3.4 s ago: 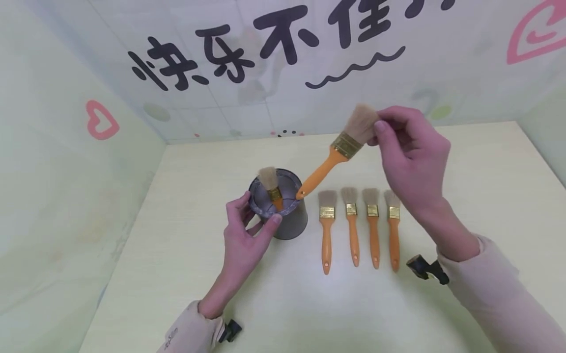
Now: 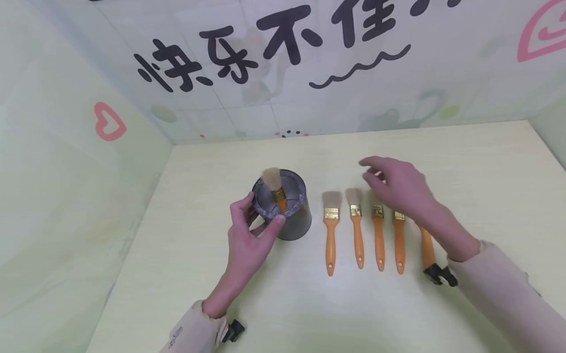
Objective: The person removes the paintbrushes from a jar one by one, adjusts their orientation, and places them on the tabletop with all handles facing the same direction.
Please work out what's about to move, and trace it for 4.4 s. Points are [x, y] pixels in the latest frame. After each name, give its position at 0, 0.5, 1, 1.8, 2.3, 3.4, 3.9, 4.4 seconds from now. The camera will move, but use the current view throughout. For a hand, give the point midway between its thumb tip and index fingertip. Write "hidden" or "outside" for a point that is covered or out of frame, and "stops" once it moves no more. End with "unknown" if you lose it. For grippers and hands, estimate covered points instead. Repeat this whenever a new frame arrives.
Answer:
narrow orange-handled paintbrush: [280, 200] [280, 200] [281, 200] [283, 191] [286, 176] [399, 159] [446, 203] [453, 224]
right hand: [351, 170] [277, 172] [262, 173] [269, 162] [279, 143] [414, 118] [456, 165] [453, 184]

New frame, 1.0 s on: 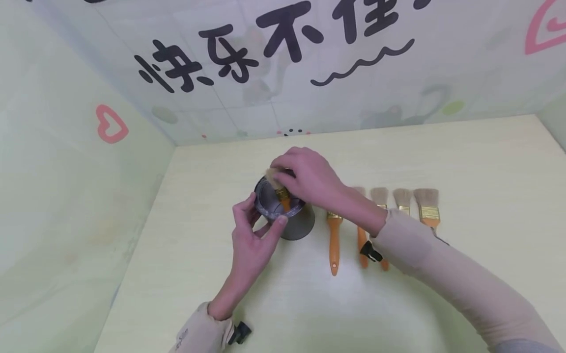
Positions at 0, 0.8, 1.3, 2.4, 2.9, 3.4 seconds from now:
narrow orange-handled paintbrush: [284, 199] [285, 190] [288, 176] [403, 156] [452, 200] [460, 221]
right hand: [263, 173] [270, 161] [281, 142] [418, 114] [462, 161] [459, 180]

